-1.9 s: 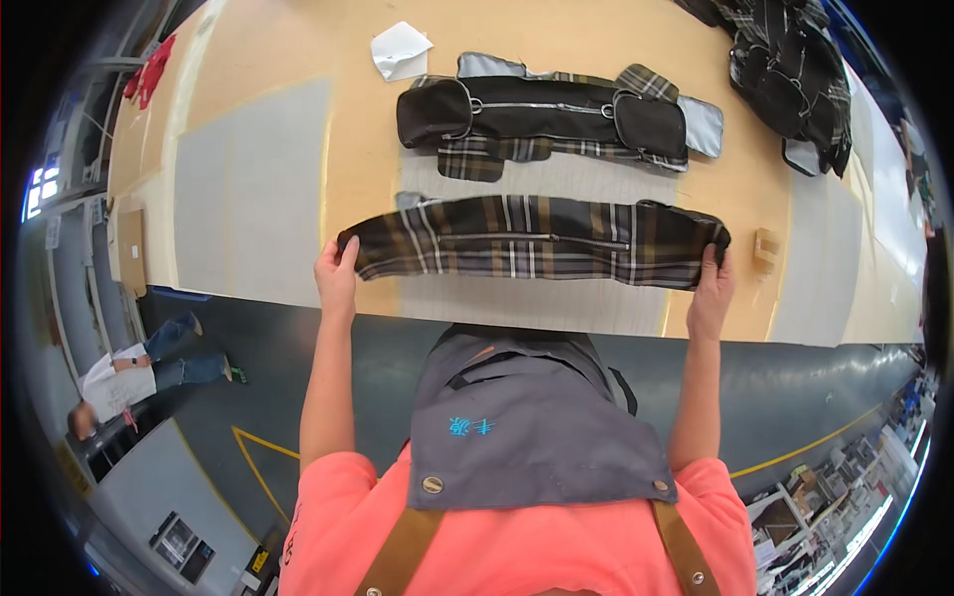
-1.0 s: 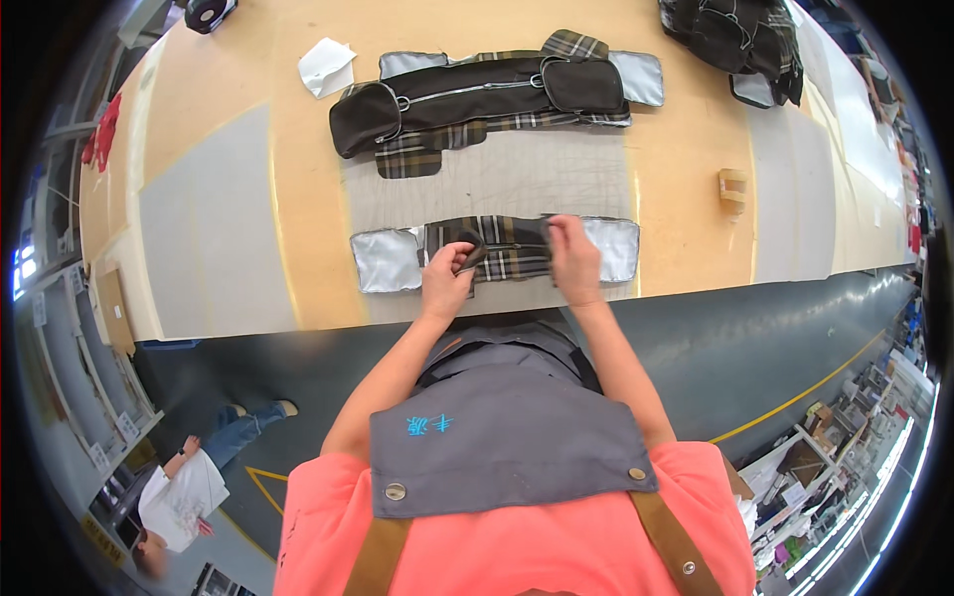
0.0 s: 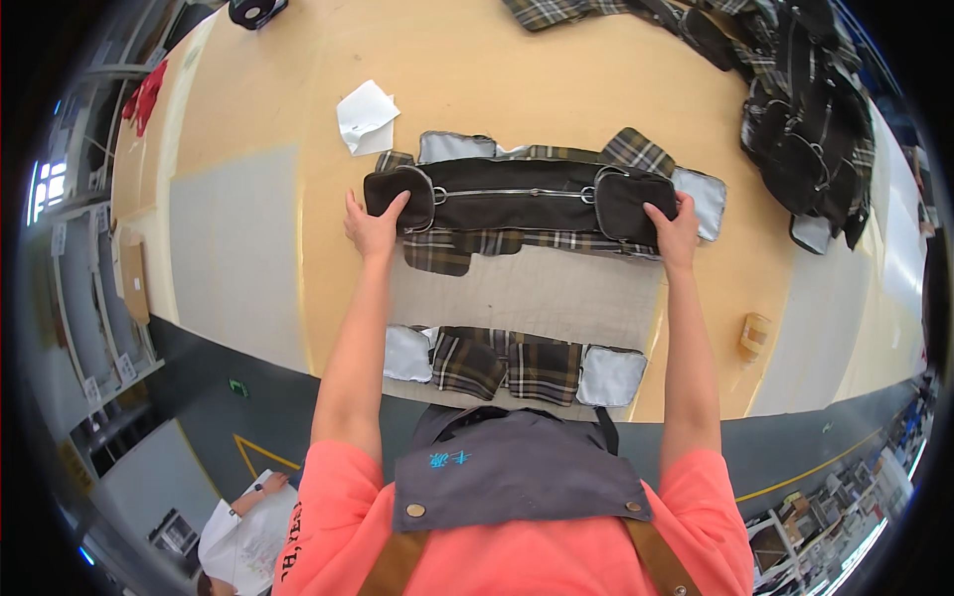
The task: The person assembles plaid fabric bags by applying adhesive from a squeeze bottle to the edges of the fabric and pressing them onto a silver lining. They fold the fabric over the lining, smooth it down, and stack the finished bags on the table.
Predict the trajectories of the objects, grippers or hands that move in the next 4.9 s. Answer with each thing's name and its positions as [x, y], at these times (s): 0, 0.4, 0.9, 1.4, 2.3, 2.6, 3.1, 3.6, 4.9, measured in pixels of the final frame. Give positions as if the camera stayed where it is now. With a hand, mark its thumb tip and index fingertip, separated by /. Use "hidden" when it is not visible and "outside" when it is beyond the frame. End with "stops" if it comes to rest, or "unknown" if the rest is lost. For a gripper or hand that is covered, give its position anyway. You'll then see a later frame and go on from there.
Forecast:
plaid fabric bag with silver-lined ends: [516, 195] [514, 197] [520, 308] [514, 309] [520, 300] [519, 291] stops
plaid fabric bag with silver-lined ends: [516, 240] [516, 240] [516, 240] [516, 240] [516, 240] [516, 240] [541, 222] stops
left hand: [405, 196]/[352, 190] [381, 201]/[366, 195] [367, 280]/[379, 276] [480, 343]/[473, 317] [505, 309]/[500, 305] [496, 299]/[492, 282] [459, 221]/[439, 185] [433, 242]/[418, 214] [404, 127]/[386, 119]
right hand: [647, 205]/[672, 194] [669, 215]/[682, 206] [662, 328]/[656, 313] [557, 347]/[563, 329] [550, 306]/[545, 300] [567, 288]/[570, 272] [646, 215]/[649, 179] [658, 242]/[668, 222] [699, 157]/[714, 149]

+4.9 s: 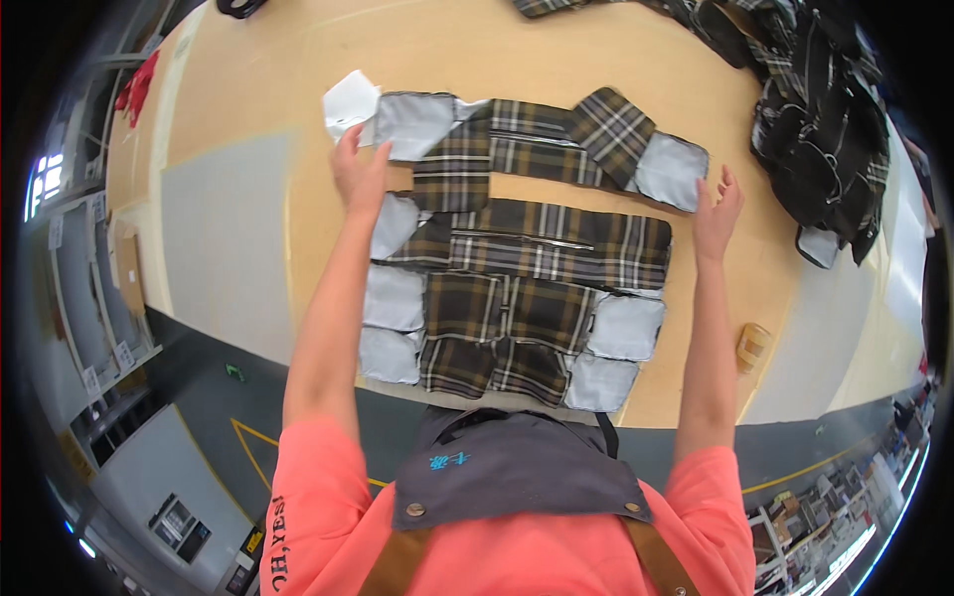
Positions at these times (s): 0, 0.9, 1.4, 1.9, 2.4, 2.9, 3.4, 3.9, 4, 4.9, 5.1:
plaid fabric bag with silver-lined ends: [525, 243] [500, 244] [490, 238] [482, 238] [484, 241] [497, 240] stops
plaid fabric bag with silver-lined ends: [532, 142] [532, 142] [532, 142] [532, 142] [532, 142] [532, 142] [538, 145] [539, 162] [540, 163] [534, 164] [507, 164]
white paper pieces: [350, 104] [350, 104] [350, 104] [350, 104] [350, 104] [350, 104] [350, 104] [350, 104] [350, 104] [359, 110] [322, 100]
left hand: [386, 139]/[368, 129] [450, 249]/[447, 238] [383, 220]/[383, 203] [389, 241]/[386, 219] [433, 218]/[423, 212] [491, 196]/[472, 179] [452, 171]/[456, 155] [409, 143]/[405, 143] [433, 139]/[431, 136] [354, 144]/[340, 123] [329, 120]/[320, 111]
right hand: [703, 177]/[720, 169] [568, 252]/[567, 248] [577, 256]/[604, 231] [550, 243]/[552, 226] [553, 235]/[555, 230] [572, 191]/[582, 174] [617, 148]/[623, 140] [692, 202]/[695, 195] [675, 190]/[677, 182] [676, 184]/[693, 166] [646, 189]/[662, 166]

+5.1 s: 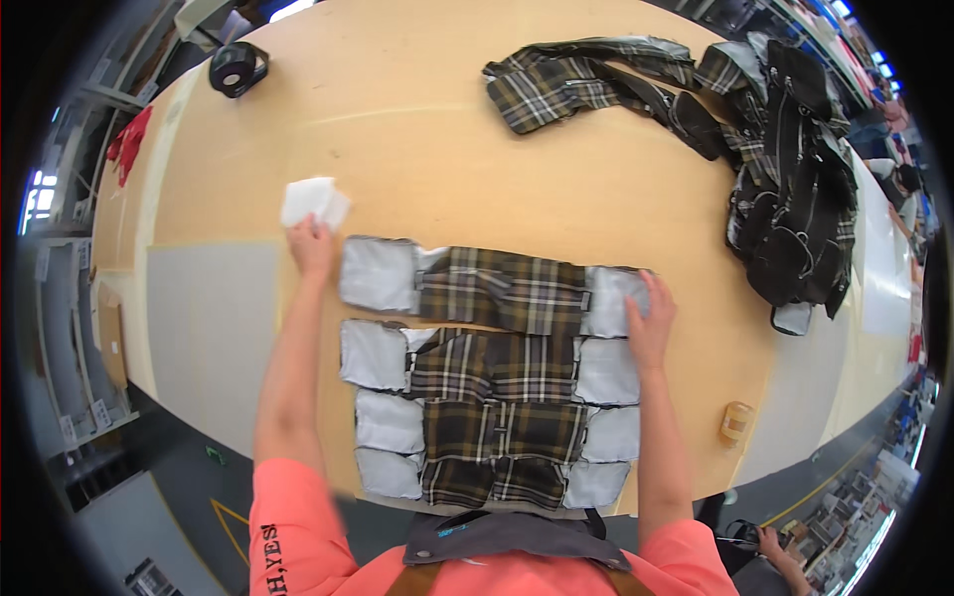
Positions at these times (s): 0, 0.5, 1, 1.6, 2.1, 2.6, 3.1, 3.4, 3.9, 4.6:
plaid fabric bag with silver-lined ends: [611, 85] [611, 85] [606, 91] [724, 98] [576, 204] [493, 206] [496, 204] [508, 206] stops
white paper pieces: [313, 204] [300, 190] stops
amber glue squeeze bottle: [735, 422] [735, 422] [735, 422] [735, 422] [735, 422] [735, 422] [735, 422] [735, 422] [735, 422] [762, 376]
left hand: [320, 226]/[311, 215] [495, 305]/[485, 254] [522, 325]/[510, 269] [517, 256]/[513, 244] [402, 206]/[405, 202] [368, 215]/[359, 193] [362, 200]/[357, 195] [409, 176]/[415, 177] [545, 220]/[531, 189] [566, 248]/[571, 213]
right hand: [630, 299]/[644, 275] [680, 194]/[692, 171] [695, 142]/[701, 139] [807, 40]/[791, 15] [822, 218]/[811, 198] [634, 203]/[645, 178] [645, 211]/[649, 203] [623, 211]/[624, 196] [697, 322]/[714, 300] [781, 382]/[774, 362]

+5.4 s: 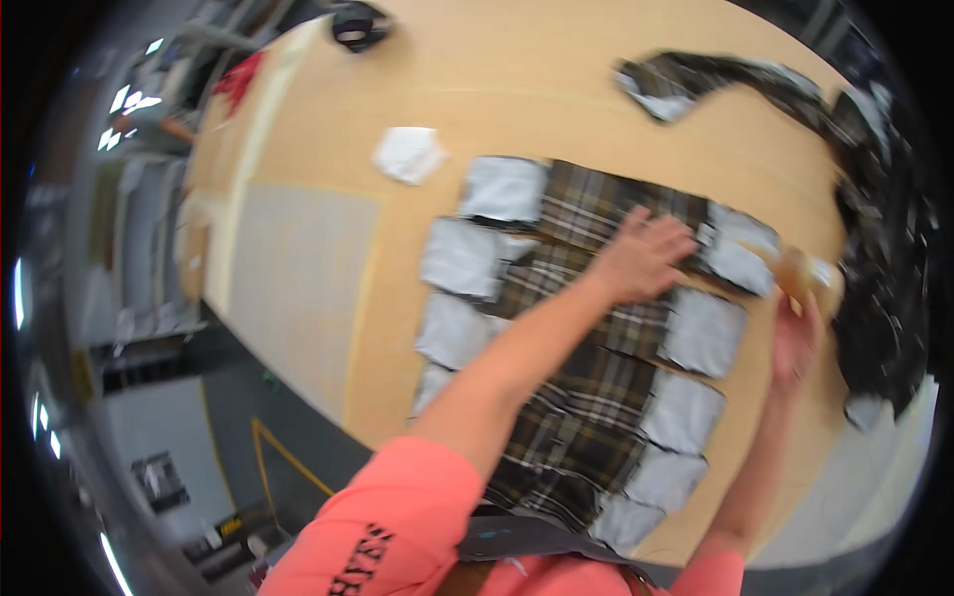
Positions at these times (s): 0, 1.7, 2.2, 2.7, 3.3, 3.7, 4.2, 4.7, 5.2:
amber glue squeeze bottle: [799, 277] [777, 245] [778, 255] [798, 376] [734, 357] [736, 352] [745, 355] [800, 458] [717, 455]
right hand: [810, 300]/[807, 275] [772, 254]/[799, 237] [793, 261]/[801, 245] [813, 398]/[812, 357] [733, 372]/[766, 347] [733, 367]/[768, 343] [766, 363]/[749, 342] [815, 479]/[811, 437] [716, 466]/[744, 440]

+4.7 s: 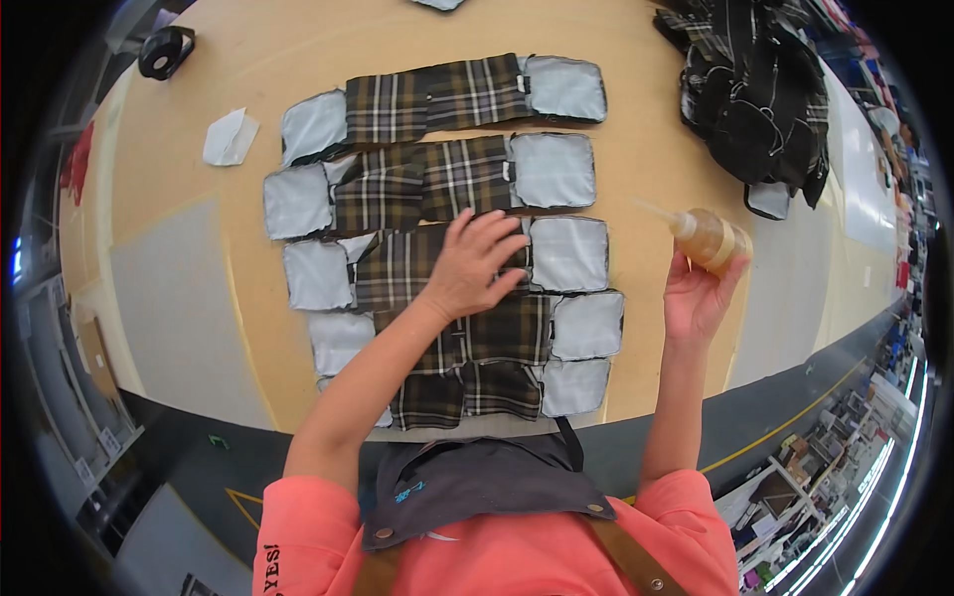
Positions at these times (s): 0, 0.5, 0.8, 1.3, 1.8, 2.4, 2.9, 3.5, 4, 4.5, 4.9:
amber glue squeeze bottle: [713, 241] [620, 272] [606, 271] [607, 271] [670, 274] [639, 354] [623, 351] [621, 341] [679, 372] [608, 403] [607, 407]
left hand: [520, 271]/[525, 239] [503, 301]/[507, 271] [502, 301]/[505, 272] [500, 300]/[504, 271] [497, 295]/[502, 270] [519, 358]/[529, 333] [514, 358]/[526, 334] [511, 356]/[525, 334] [539, 419]/[552, 397] [506, 423]/[516, 401] [505, 424]/[514, 402]
right hand: [744, 261]/[717, 228] [627, 286]/[646, 256] [611, 288]/[634, 254] [614, 289]/[633, 251] [701, 294]/[667, 262] [653, 373]/[659, 340] [633, 368]/[646, 334] [633, 357]/[642, 328] [703, 394]/[681, 359] [616, 422]/[634, 389] [614, 424]/[634, 391]

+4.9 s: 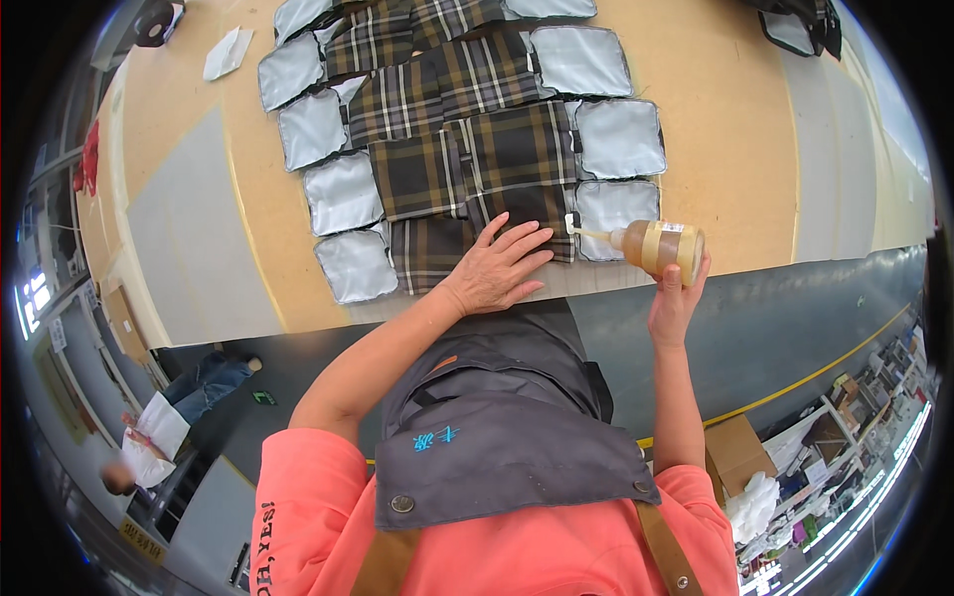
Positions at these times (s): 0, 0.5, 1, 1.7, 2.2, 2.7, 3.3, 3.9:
amber glue squeeze bottle: [662, 249] [702, 220] [583, 148] [487, 201] [469, 222] [491, 209] [535, 32] [465, 109]
left hand: [539, 285]/[548, 255] [536, 278]/[540, 245] [492, 271]/[448, 231] [510, 281]/[484, 239] [508, 283]/[483, 248] [520, 273]/[493, 239] [487, 225]/[436, 189] [501, 187]/[449, 158]
right hand: [675, 264]/[692, 233] [736, 238]/[707, 205] [627, 150]/[596, 125] [491, 209]/[515, 166] [465, 253]/[495, 180] [496, 224]/[513, 173] [583, 14]/[530, 17] [475, 105]/[487, 71]

